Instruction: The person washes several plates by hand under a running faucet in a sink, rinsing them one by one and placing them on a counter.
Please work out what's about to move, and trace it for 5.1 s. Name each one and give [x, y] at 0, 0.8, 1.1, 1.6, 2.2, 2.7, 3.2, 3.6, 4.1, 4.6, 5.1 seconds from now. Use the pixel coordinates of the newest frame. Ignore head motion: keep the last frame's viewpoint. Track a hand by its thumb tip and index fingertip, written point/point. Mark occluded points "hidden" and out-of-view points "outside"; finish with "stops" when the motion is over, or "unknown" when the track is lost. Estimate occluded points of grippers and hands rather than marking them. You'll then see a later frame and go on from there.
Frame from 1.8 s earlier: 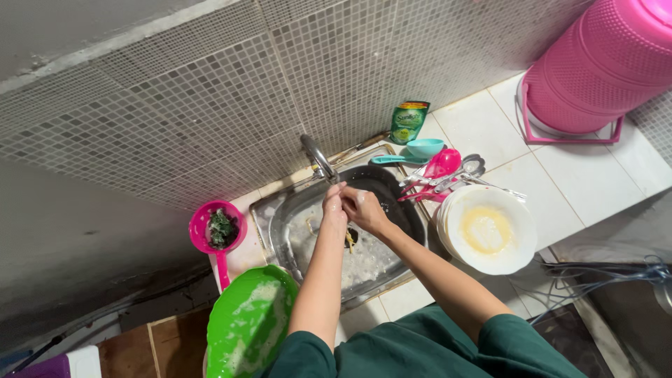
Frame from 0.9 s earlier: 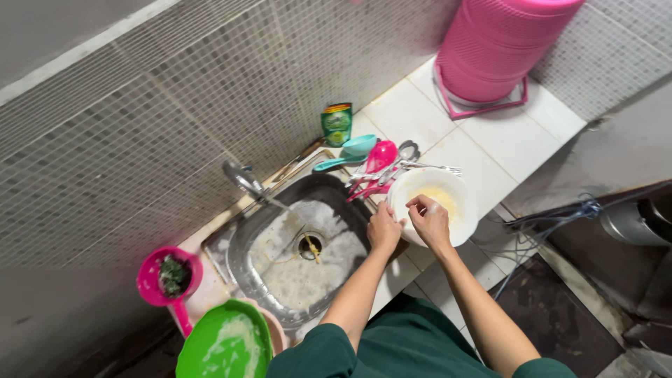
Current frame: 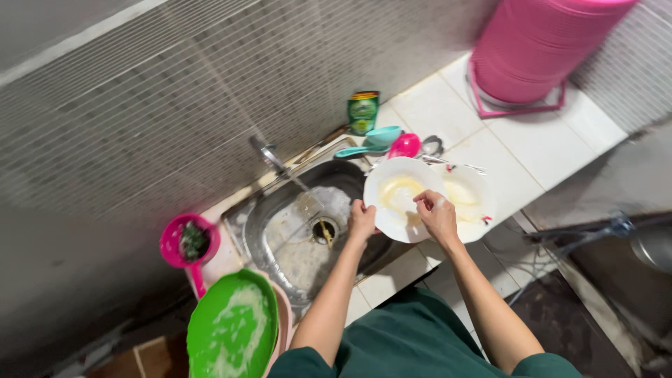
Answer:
plain white plate: [404, 198] [291, 212] [316, 195] [301, 197] [288, 194] [288, 192] [303, 192] [310, 197] [309, 191] stops
left hand: [374, 207]/[370, 208] [257, 224]/[266, 218] [276, 212]/[285, 205] [261, 213]/[274, 208] [253, 210]/[268, 202] [250, 204]/[272, 195] [263, 203]/[288, 195] [264, 198]/[291, 193] [276, 195]/[288, 197] [261, 178]/[279, 191] [313, 170]/[303, 149]
right hand: [420, 203]/[417, 200] [316, 188]/[316, 174] [275, 217]/[262, 192] [282, 228]/[264, 204] [297, 198]/[290, 170] [290, 199]/[286, 169] [305, 183]/[296, 151] [320, 237]/[293, 220] [332, 144]/[334, 164] [275, 191]/[264, 169] [314, 136]/[324, 153]

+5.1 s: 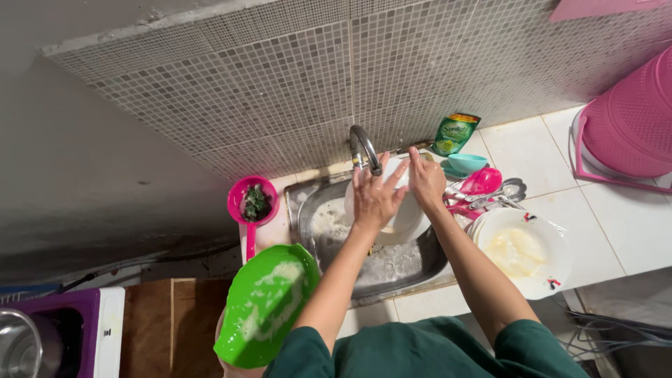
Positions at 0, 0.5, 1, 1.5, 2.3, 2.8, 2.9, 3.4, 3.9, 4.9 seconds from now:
plain white plate: [391, 200] [401, 199] [376, 197] [387, 209] [383, 216] [391, 197] [405, 202] [377, 192] [373, 201] [376, 203]
left hand: [408, 186]/[405, 162] [358, 169]/[360, 174] [331, 206]/[346, 209] [342, 192]/[355, 209] [348, 191]/[375, 200] [356, 194]/[362, 197] [357, 192]/[364, 194] [335, 195]/[350, 197] [332, 203]/[341, 209] [331, 205]/[341, 213]
right hand: [411, 151]/[412, 169] [368, 182]/[370, 159] [401, 183]/[410, 163] [371, 179]/[377, 162] [420, 229]/[411, 219] [388, 189]/[401, 158] [368, 191]/[373, 161] [384, 195]/[389, 162] [392, 205]/[389, 174] [381, 227]/[367, 206]

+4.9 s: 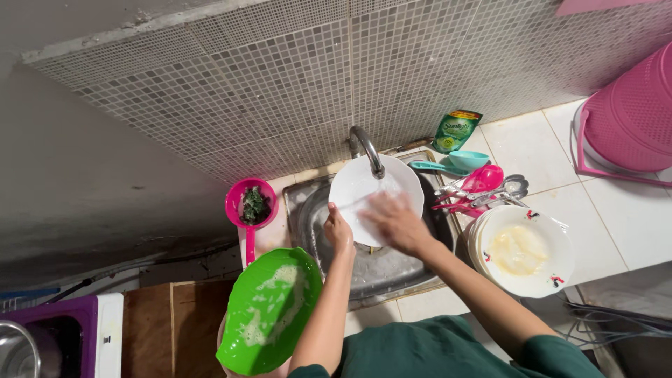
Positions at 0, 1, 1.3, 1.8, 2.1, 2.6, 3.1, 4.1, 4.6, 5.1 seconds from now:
plain white plate: [376, 200] [505, 223] [578, 249] [615, 248] [608, 228] stops
white plate with red rooster motifs: [526, 251] [526, 251] [568, 272] [575, 267] [540, 261] [404, 221] [363, 205] [362, 194] [360, 191] [371, 192]
left hand: [331, 203]/[341, 210] [457, 197]/[466, 195] [497, 236]/[486, 227] [497, 243]/[488, 229] [475, 241]/[468, 235] [353, 211]/[353, 204] [322, 203]/[320, 198] [337, 182]/[341, 191] [351, 161]/[345, 154] [358, 161]/[354, 170]
right hand: [383, 224]/[368, 203] [562, 266]/[569, 259] [597, 297]/[601, 296] [617, 279]/[616, 278] [586, 272]/[589, 271] [430, 212]/[428, 194] [332, 213]/[328, 188] [354, 178]/[358, 156] [377, 160]/[390, 172] [391, 150]/[393, 151]

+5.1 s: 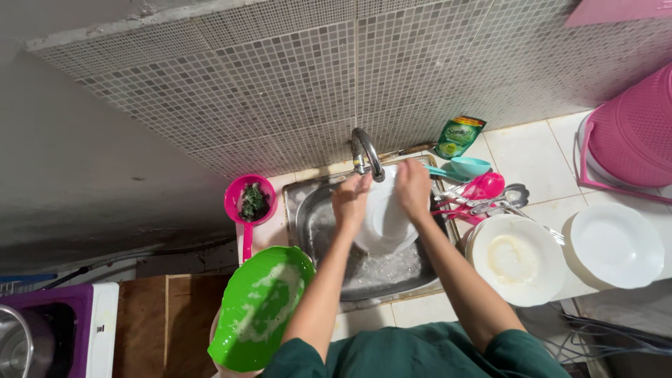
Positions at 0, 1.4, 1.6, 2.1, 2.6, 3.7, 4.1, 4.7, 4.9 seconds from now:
white plate with red rooster motifs: [384, 210] [401, 210] [381, 195] [370, 197] [376, 190] [387, 200] [391, 207] [391, 206] [401, 207]
left hand: [367, 172]/[363, 181] [359, 204]/[368, 203] [334, 193]/[348, 186] [323, 197]/[338, 197] [327, 192]/[343, 190] [332, 195]/[350, 195] [338, 202]/[354, 203] [342, 206]/[354, 209] [361, 204]/[366, 201]
right hand: [401, 162]/[403, 163] [382, 202]/[403, 168] [352, 224]/[347, 193] [352, 231]/[342, 203] [366, 225]/[352, 199] [358, 217]/[350, 189] [377, 198]/[384, 172] [430, 202]/[435, 198] [438, 207]/[442, 195]

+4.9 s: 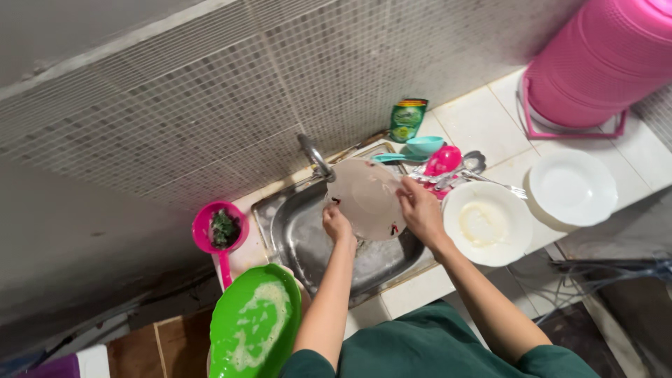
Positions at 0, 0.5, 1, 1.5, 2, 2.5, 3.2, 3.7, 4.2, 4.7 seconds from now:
white plate with red rooster motifs: [368, 198] [459, 199] [580, 214] [582, 189] stops
plain white plate: [487, 223] [487, 223] [496, 235] [472, 221] [363, 207] [337, 205] [349, 201] [349, 207] [345, 201] [340, 201]
left hand: [332, 205]/[336, 200] [395, 194]/[403, 195] [469, 225]/[456, 213] [445, 216]/[439, 211] [325, 214]/[335, 208] [288, 222]/[301, 217] [304, 213]/[316, 215] [344, 205]/[325, 190] [353, 181]/[332, 164] [315, 179]/[317, 185]
right hand: [399, 191]/[401, 179] [499, 225]/[500, 214] [567, 245]/[571, 246] [577, 238]/[576, 241] [391, 194]/[395, 166] [338, 233]/[325, 205] [330, 206]/[313, 181] [361, 204]/[358, 205] [373, 168]/[368, 188] [329, 158]/[328, 155]

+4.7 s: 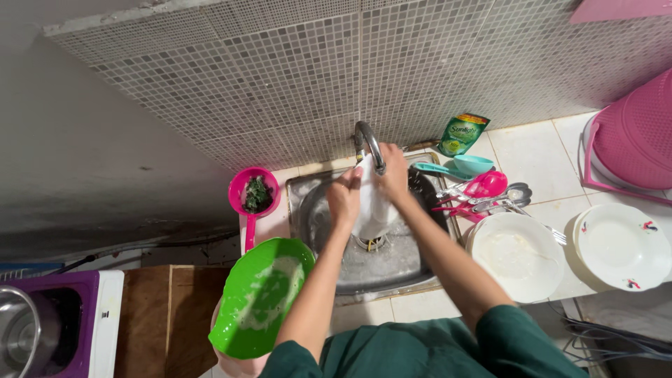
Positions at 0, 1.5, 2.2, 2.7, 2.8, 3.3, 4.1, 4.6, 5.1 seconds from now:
plain white plate: [375, 197] [390, 210] [385, 196] [393, 210] [394, 211] [392, 199] [386, 210] [396, 209] [395, 202]
left hand: [358, 169]/[357, 176] [360, 198]/[367, 198] [343, 188]/[357, 193] [342, 190]/[363, 191] [350, 192]/[357, 187] [345, 189]/[354, 186] [335, 194]/[354, 210] [357, 199]/[372, 201] [347, 186]/[362, 186]
right hand: [376, 152]/[375, 150] [409, 215]/[416, 185] [395, 191]/[407, 158] [398, 243]/[391, 227] [418, 217]/[410, 220] [362, 197]/[357, 175] [383, 199]/[383, 174] [432, 240]/[420, 229] [365, 188]/[372, 156]

